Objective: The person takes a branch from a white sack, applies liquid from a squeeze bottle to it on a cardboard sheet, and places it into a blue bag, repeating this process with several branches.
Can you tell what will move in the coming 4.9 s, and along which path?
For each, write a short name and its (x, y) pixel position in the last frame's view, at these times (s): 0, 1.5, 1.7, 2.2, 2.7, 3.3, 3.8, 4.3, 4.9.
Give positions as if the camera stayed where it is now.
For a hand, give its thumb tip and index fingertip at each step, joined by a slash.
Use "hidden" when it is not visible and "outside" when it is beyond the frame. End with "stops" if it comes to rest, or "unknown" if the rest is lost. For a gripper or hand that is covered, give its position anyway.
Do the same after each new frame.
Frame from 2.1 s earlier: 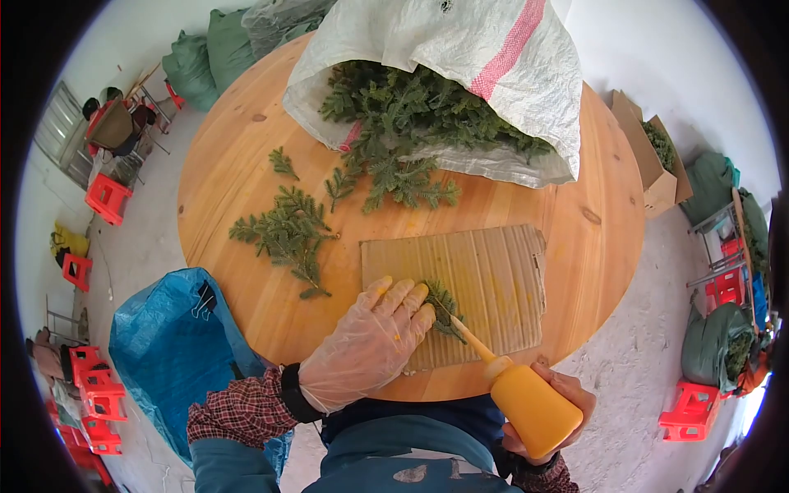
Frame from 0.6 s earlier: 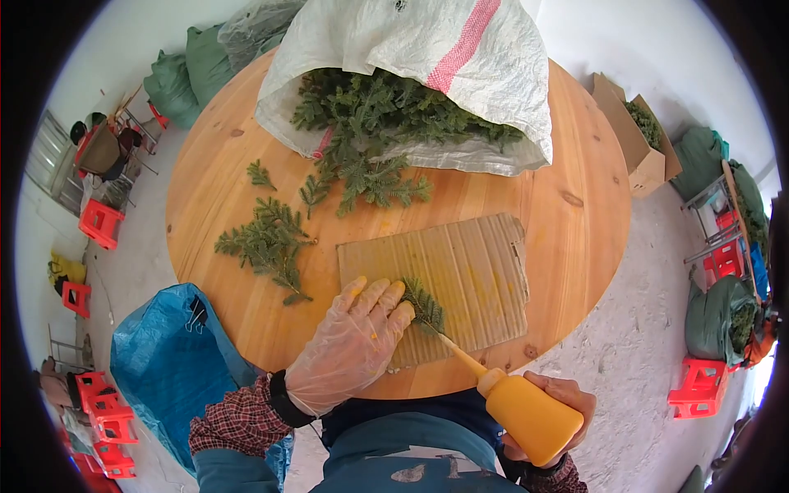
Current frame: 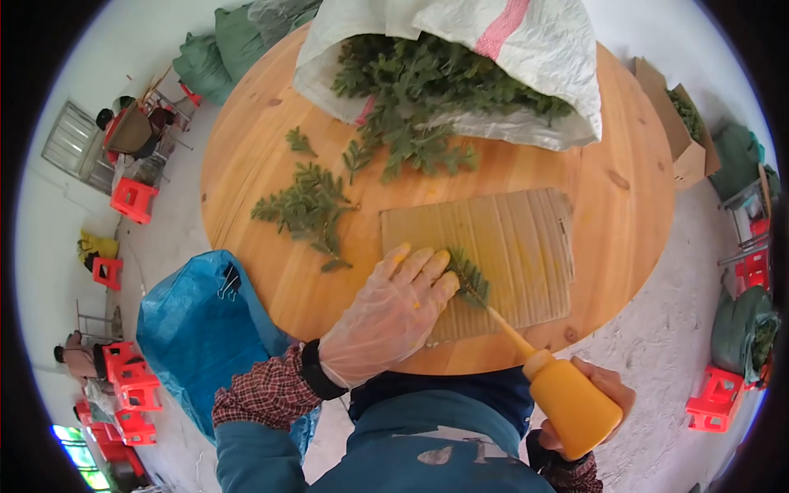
yellow squeeze bottle: (571, 403) (624, 342) (615, 328) (601, 305) (601, 307) (605, 307) (587, 303) (486, 290) (484, 289)
green fir sprig: (467, 277) (338, 203) (364, 204) stops
green fir sprig: (356, 158) (356, 158) (356, 158) (356, 158) (364, 145) (347, 180) (479, 297) (435, 326) (425, 307)
left hand: (427, 303)/(446, 279) (326, 215)/(327, 189) (273, 192)/(281, 163) (316, 145)/(341, 143) (357, 151)/(347, 141) (351, 197)/(364, 181) (463, 308)/(466, 285) (411, 321)/(411, 292) (423, 330)/(419, 297)
right hand: (530, 444)/(598, 376) (634, 368)/(625, 326) (625, 352)/(613, 312) (614, 325)/(606, 294) (607, 330)/(602, 296) (620, 328)/(602, 293) (618, 319)/(590, 286) (519, 294)/(475, 273) (517, 295)/(475, 271)

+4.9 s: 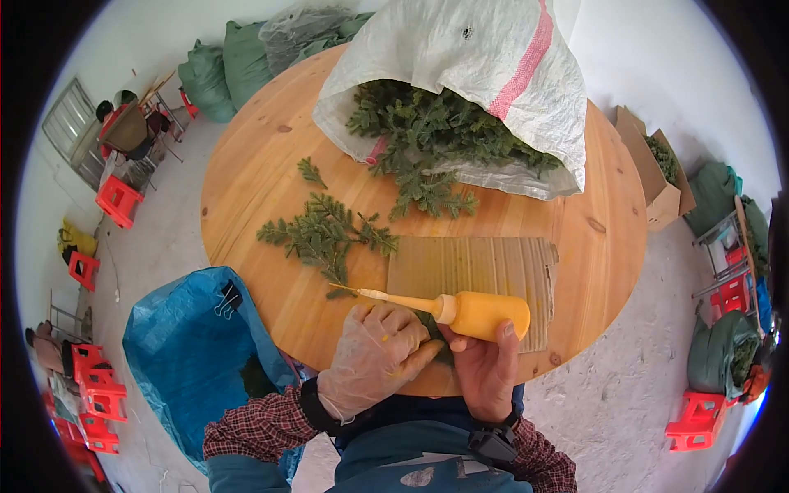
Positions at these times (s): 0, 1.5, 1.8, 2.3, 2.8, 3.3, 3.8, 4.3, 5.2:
yellow squeeze bottle: (486, 316) (518, 413) (524, 427) (537, 441) (549, 443) (549, 438) (596, 383) (576, 331) (573, 328)
left hand: (428, 354)/(426, 323) (427, 356)/(409, 307) (428, 355)/(410, 307) (427, 355)/(410, 308) (426, 354)/(412, 306) (427, 354)/(413, 307) (423, 353)/(438, 310) (306, 241)/(315, 201) (303, 176)/(305, 162)
right hand: (515, 320)/(478, 301) (472, 439)/(542, 388) (479, 453)/(547, 404) (501, 474)/(563, 412) (515, 470)/(574, 410) (524, 469)/(572, 406) (606, 406)/(599, 362) (591, 344)/(574, 319) (584, 344)/(569, 318)

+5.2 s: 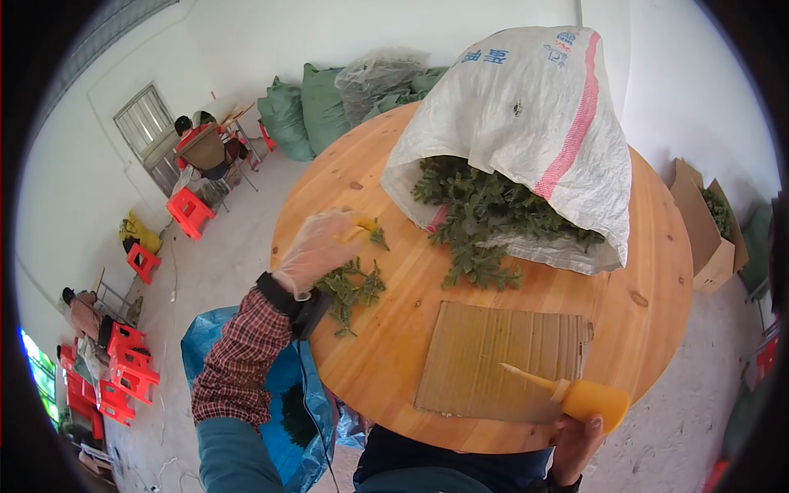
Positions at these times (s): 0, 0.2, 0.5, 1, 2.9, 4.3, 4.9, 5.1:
yellow squeeze bottle: (593, 403) (591, 403) (591, 404) (598, 404) (524, 440) (541, 467) (545, 468) (558, 470)
green fir sprig: hidden hidden (454, 227) (441, 255) hidden (445, 375) stops
left hand: (365, 242)/(369, 229) (422, 239)/(420, 227) (439, 233)/(434, 223) (417, 271)/(424, 252) unknown
right hand: (599, 419)/(592, 392) (598, 417)/(595, 391) (597, 420)/(594, 393) (606, 420)/(597, 393) (491, 466)/(549, 415) (505, 489)/(566, 442) (508, 490)/(569, 445) (537, 492)/(582, 444)

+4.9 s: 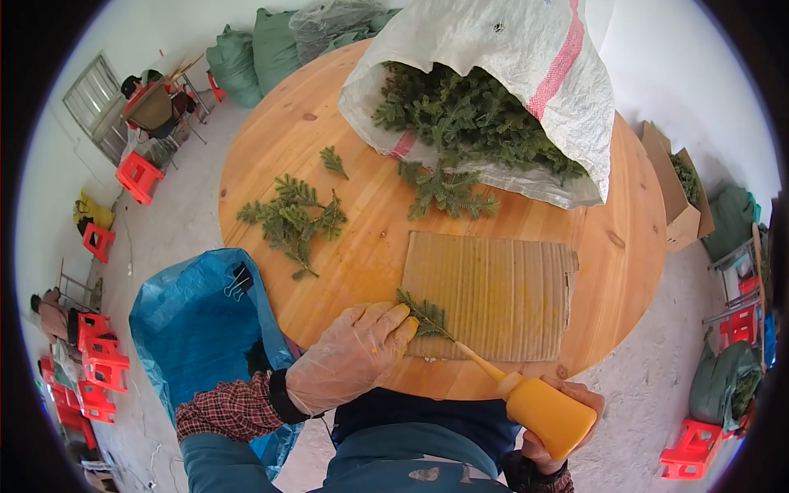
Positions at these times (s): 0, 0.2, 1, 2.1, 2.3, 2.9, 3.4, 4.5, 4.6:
yellow squeeze bottle: (549, 415) (561, 417) (606, 345) (601, 350) (596, 353) (556, 364) (557, 371) (567, 374) (569, 376)
left hand: (388, 352)/(409, 323) (387, 349)/(407, 319) (326, 200)/(318, 179) (413, 310)/(437, 281) (421, 334)/(447, 300) (425, 338)/(448, 309) unknown
right hand: (513, 443)/(569, 389) (546, 442)/(580, 387) (626, 358)/(612, 332) (619, 365)/(605, 339) (611, 369)/(593, 342) (535, 389)/(569, 341) (528, 395)/(576, 348) (534, 394)/(588, 349) (534, 395)/(590, 351)

